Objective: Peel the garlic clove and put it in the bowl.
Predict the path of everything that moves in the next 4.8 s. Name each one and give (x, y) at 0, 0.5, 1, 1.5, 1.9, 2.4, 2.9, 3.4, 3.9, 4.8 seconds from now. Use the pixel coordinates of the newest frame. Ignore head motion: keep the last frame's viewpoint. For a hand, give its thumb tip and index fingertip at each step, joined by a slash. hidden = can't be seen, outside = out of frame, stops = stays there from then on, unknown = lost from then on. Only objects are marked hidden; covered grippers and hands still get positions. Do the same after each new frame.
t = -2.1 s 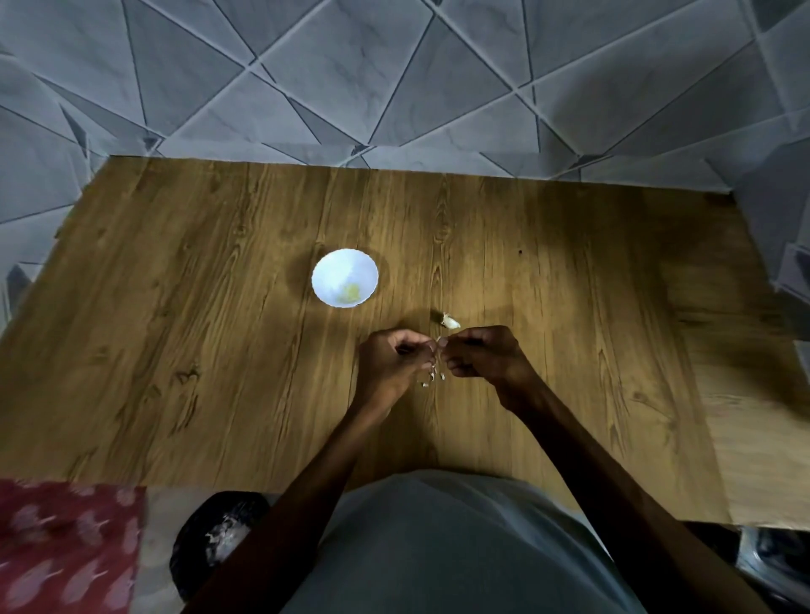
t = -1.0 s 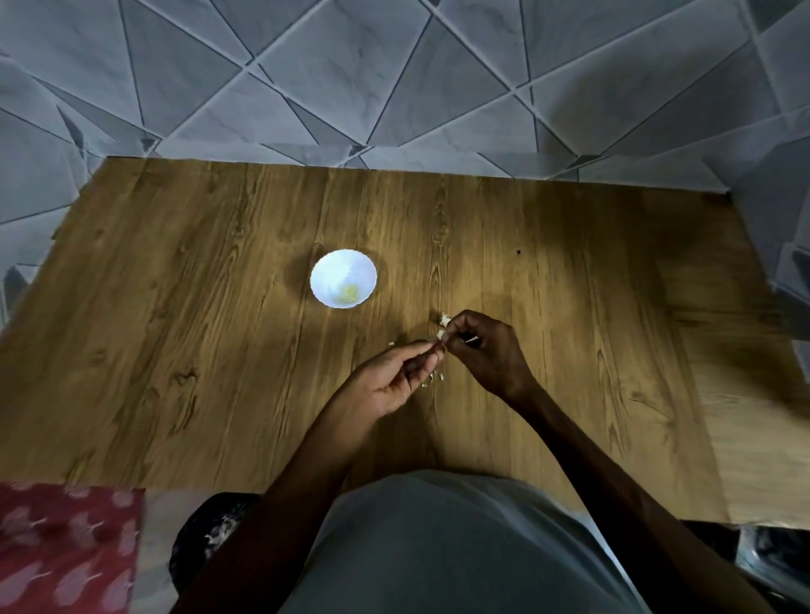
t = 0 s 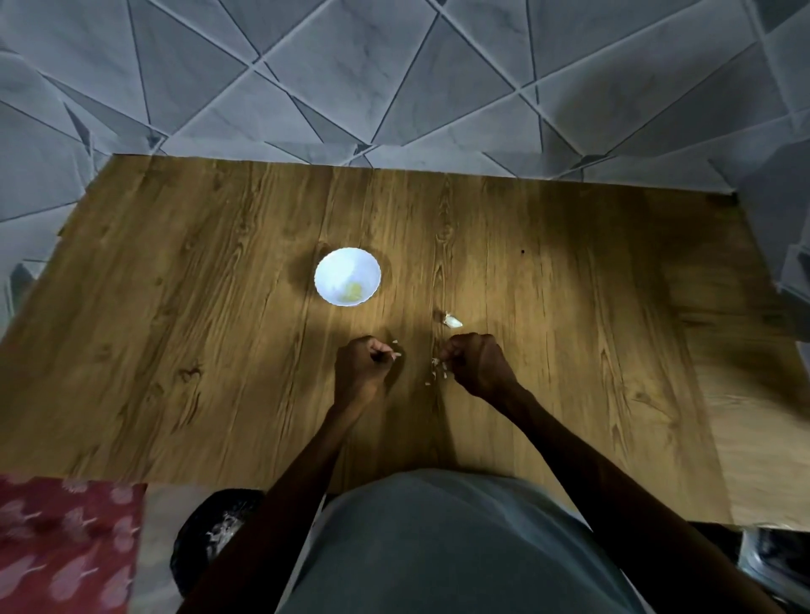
bits of garlic peel: (435, 371) (435, 371) (435, 371) (435, 371) (440, 374) (446, 377) (442, 381) (431, 378) (418, 374) (364, 362)
left hand: (395, 356)/(394, 357) (378, 347)/(387, 341) (379, 359)/(389, 359) (387, 365)/(397, 365) (383, 374)/(393, 373) (387, 373)/(397, 371) (391, 372)/(402, 369) (399, 363)/(410, 359) (413, 353)/(422, 349) (363, 342)/(385, 334)
right hand: (452, 364)/(444, 364) (448, 357)/(440, 363) (446, 358)/(434, 361) (448, 358)/(439, 352) (422, 391)/(421, 384) (454, 376)/(446, 348) (464, 399)/(433, 384) (459, 367)/(449, 360) (427, 361)/(413, 356) (430, 379)/(427, 376)

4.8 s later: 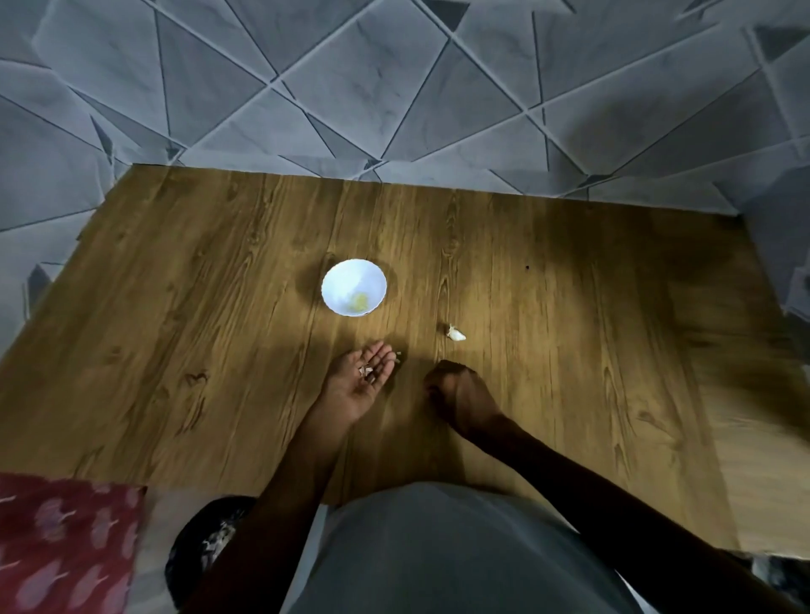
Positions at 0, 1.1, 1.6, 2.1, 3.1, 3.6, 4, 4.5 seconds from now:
bits of garlic peel: (367, 372) (419, 385) (383, 385) (382, 403) (394, 433) (399, 430) (362, 421) (337, 431)
left hand: (366, 353)/(388, 345) (415, 369)/(427, 369) (384, 367)/(409, 358) (383, 384)/(408, 375) (394, 410)/(403, 417) (397, 405)/(409, 406) (361, 398)/(388, 390) (339, 408)/(366, 408)
right hand: (432, 391)/(429, 389) (440, 370)/(431, 367) (472, 386)/(465, 382) (465, 442)/(452, 425) (399, 429)/(407, 424) (418, 427)/(407, 420) (433, 425)/(424, 422) (415, 448)/(418, 455)

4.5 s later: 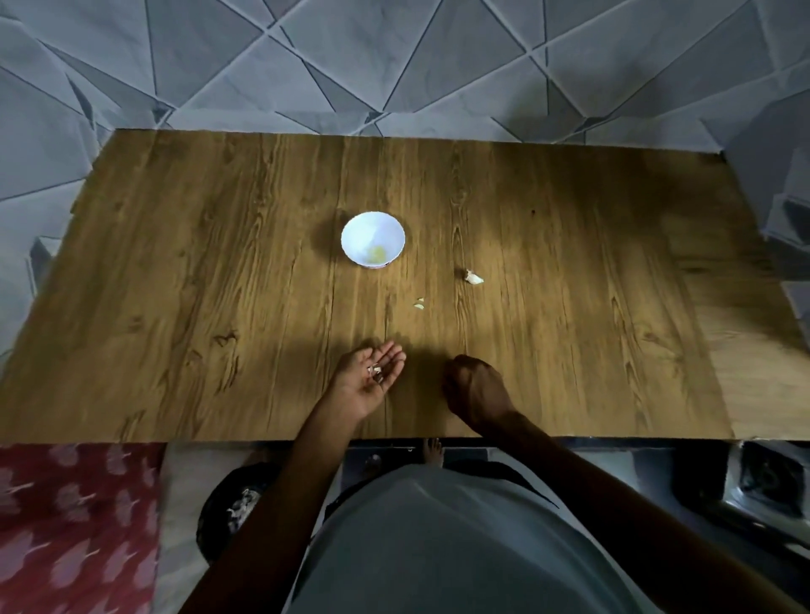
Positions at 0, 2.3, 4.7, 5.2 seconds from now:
bits of garlic peel: (376, 372) (393, 390) (249, 506) (249, 506)
left hand: (375, 351)/(401, 348) (403, 378)/(428, 367) (204, 551)/(232, 524) (122, 598)/(129, 583)
right hand: (449, 382)/(453, 387) (461, 393)/(466, 351) unknown

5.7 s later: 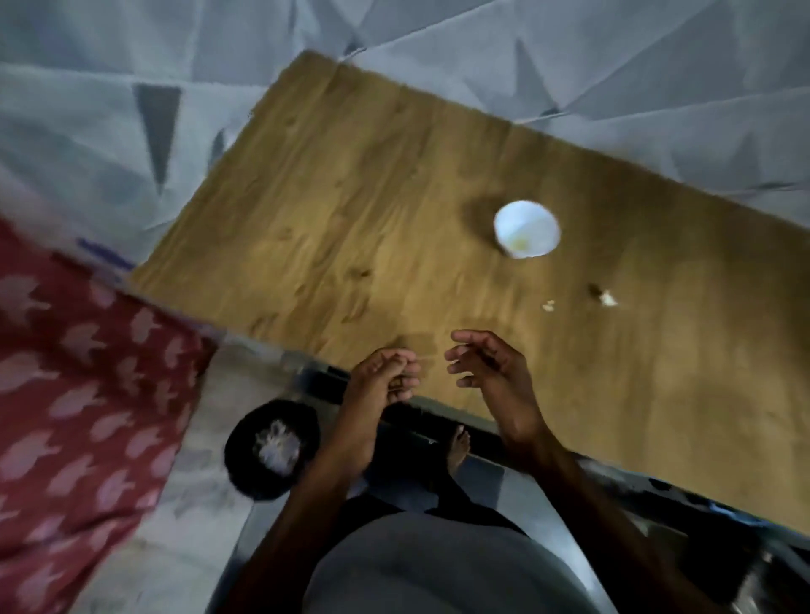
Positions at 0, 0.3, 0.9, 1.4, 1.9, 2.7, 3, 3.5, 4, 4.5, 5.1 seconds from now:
left hand: (399, 363)/(415, 362) (529, 312)/(538, 313) (540, 308)/(545, 297) (522, 227)/(526, 234) (577, 258)/(585, 260) (594, 299)/(586, 292) (600, 297)/(597, 287) (604, 296)/(600, 286) (601, 297)/(600, 289) (607, 294)/(604, 286) (599, 296)/(600, 288)
right hand: (460, 363)/(452, 344) (585, 333)/(577, 318) (603, 307)/(597, 299) (600, 286)/(592, 279) (622, 308)/(621, 288) (609, 297)/(611, 287) (615, 294)/(615, 286) (611, 299)/(610, 292) (608, 300)/(606, 298) (608, 296)/(607, 296) (614, 297)/(609, 297)

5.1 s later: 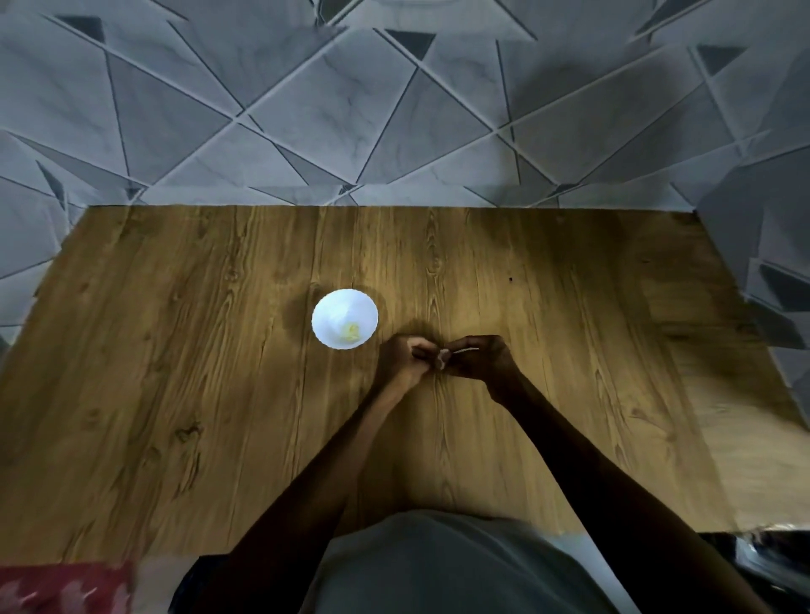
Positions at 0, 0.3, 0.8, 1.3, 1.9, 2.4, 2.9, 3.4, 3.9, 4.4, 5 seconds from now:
slender garlic clove: hidden hidden hidden hidden hidden (421, 362) (437, 369) (436, 375) (435, 382) (435, 383) (430, 377)
left hand: (435, 361)/(436, 351) (430, 361)/(431, 351) (448, 351)/(436, 346) (443, 357)/(435, 349) (445, 364)/(438, 354) (420, 366)/(422, 357) (434, 379)/(437, 368) (414, 392)/(414, 362) (435, 382)/(437, 376) (426, 387)/(435, 386) (414, 371)/(424, 374)
right hand: (448, 357)/(447, 356) (455, 361)/(449, 350) (447, 354)/(441, 346) (441, 357)/(443, 349) (448, 352)/(441, 352) (450, 355)/(449, 355) (441, 372)/(443, 369) (450, 370)/(458, 378) (453, 382)/(453, 384) (442, 381)/(442, 382) (436, 385)/(433, 384)

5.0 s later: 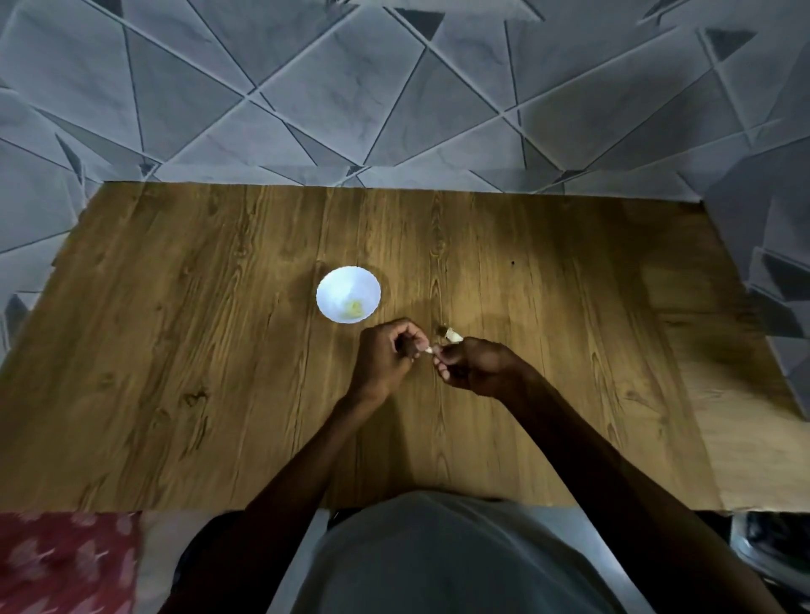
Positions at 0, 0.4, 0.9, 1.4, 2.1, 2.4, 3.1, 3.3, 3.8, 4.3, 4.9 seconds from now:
slender garlic clove: (429, 349) (419, 351) (422, 349) (413, 344) (422, 351) (421, 354) (425, 358) (426, 354) (419, 353) (412, 344) (400, 350)
left hand: (414, 344)/(423, 347) (412, 354)/(418, 355) (412, 350)/(418, 353) (404, 344)/(411, 353) (396, 362)/(403, 361) (401, 363)/(412, 357) (418, 358)/(413, 344) (417, 366)/(415, 353) (409, 364)/(415, 356) (399, 356)/(400, 348) (393, 349)/(390, 345)
right hand: (435, 358)/(431, 357) (434, 346)/(426, 346) (429, 344)/(428, 346) (424, 339)/(420, 337) (430, 352)/(429, 346) (434, 353)/(431, 353) (433, 361)/(430, 363) (437, 355)/(430, 350) (431, 348)/(427, 348) (425, 348)/(421, 345) (415, 350)/(411, 346)

